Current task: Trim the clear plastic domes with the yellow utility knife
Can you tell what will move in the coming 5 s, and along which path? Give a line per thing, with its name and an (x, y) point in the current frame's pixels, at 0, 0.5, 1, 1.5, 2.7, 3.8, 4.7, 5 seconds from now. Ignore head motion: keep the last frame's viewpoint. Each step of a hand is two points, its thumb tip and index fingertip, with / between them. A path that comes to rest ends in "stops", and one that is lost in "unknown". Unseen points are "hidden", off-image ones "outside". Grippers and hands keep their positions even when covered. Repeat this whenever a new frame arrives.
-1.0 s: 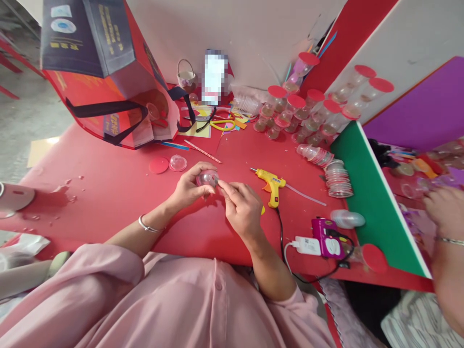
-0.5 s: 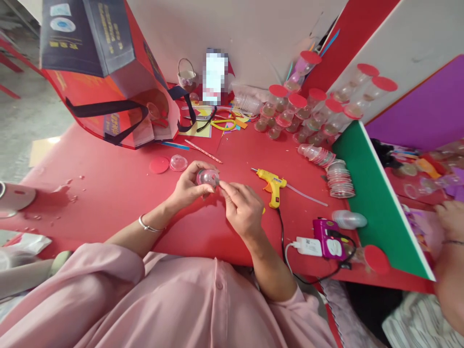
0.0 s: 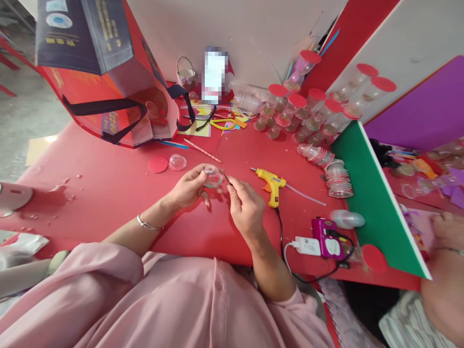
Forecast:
yellow utility knife: (238, 189) (238, 196) (236, 196) (237, 196) (237, 196) (237, 194) (231, 187) (232, 182)
left hand: (207, 173)/(217, 172) (212, 188)/(210, 168) (214, 188)/(208, 170) (213, 188)/(210, 172) (213, 188)/(210, 172) (213, 185)/(212, 172) (213, 180)/(213, 165) (209, 173)/(213, 162)
right hand: (230, 188)/(225, 178) (221, 192)/(216, 184) (219, 193)/(214, 185) (220, 193)/(215, 184) (219, 193)/(214, 184) (220, 191)/(215, 182) (231, 179)/(223, 179) (220, 175)/(221, 180)

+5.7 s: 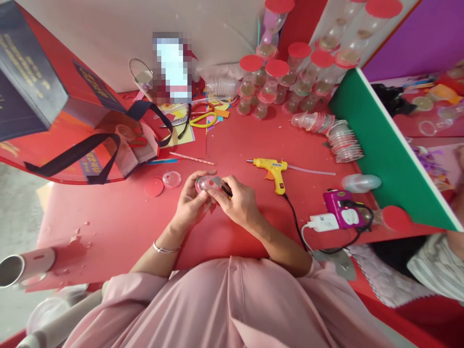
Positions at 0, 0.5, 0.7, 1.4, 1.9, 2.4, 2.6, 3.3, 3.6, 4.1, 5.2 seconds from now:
clear plastic dome: (207, 184) (206, 184) (206, 184) (206, 184) (206, 184) (206, 185) (206, 186) (206, 188) (203, 192) (202, 194) (202, 196)
left hand: (207, 191)/(206, 175) (207, 191)/(206, 176) (208, 192)/(206, 176) (208, 192)/(206, 176) (209, 192)/(206, 177) (209, 193)/(206, 177) (208, 194)/(205, 178) (210, 195)/(206, 176) (209, 200)/(209, 179) (210, 203)/(211, 185) (210, 205)/(211, 190)
right hand: (209, 189)/(220, 188) (209, 189)/(219, 188) (210, 189)/(220, 188) (209, 190)/(219, 190) (209, 190)/(219, 189) (211, 190)/(218, 189) (219, 187)/(218, 188) (218, 186)/(218, 188) (217, 188)/(216, 190) (216, 190)/(216, 194) (215, 193)/(217, 198)

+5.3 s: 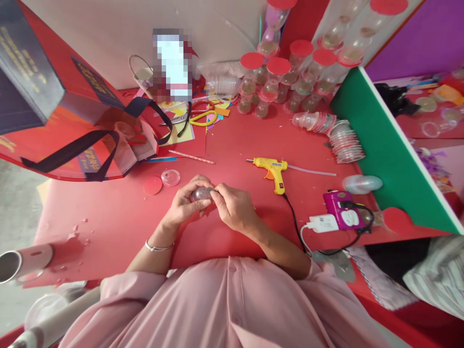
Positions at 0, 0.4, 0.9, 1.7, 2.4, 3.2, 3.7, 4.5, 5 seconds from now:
clear plastic dome: (201, 195) (203, 193) (203, 192) (204, 192) (200, 190) (199, 209) (205, 190) (204, 192) (199, 195)
yellow utility knife: (223, 196) (226, 193) (233, 191) (233, 192) (230, 192) (233, 188) (234, 186) (229, 195) (228, 196)
left hand: (208, 203)/(210, 189) (210, 203)/(211, 182) (212, 203)/(206, 183) (214, 202)/(209, 186) (206, 196)/(207, 184) (204, 219)/(219, 183) (202, 185)/(208, 183) (210, 200)/(210, 179) (209, 206)/(209, 186)
right hand: (213, 192)/(216, 197) (216, 190)/(216, 193) (216, 195)/(222, 193) (219, 194)/(222, 192) (221, 190)/(217, 189) (217, 185)/(229, 189) (232, 185)/(222, 178) (219, 191)/(217, 194) (219, 193)/(218, 196)

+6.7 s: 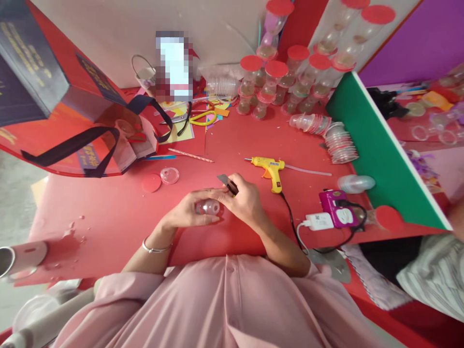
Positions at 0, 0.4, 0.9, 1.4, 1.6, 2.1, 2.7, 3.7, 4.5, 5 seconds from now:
clear plastic dome: (207, 207) (203, 196) (199, 197) (201, 199) (201, 198) (202, 198) (202, 195) stops
yellow utility knife: (233, 188) (236, 189) (230, 198) (229, 202) (231, 201) (237, 219) (237, 216) stops
left hand: (217, 219)/(225, 192) (213, 206)/(216, 185) (210, 210)/(213, 190) (211, 211)/(217, 191) (211, 211)/(217, 193) (210, 212)/(213, 195) (210, 208)/(211, 193) stops
right hand: (210, 191)/(228, 192) (223, 187)/(226, 191) (216, 195)/(218, 201) (216, 197)/(215, 200) (216, 197)/(219, 206) stops

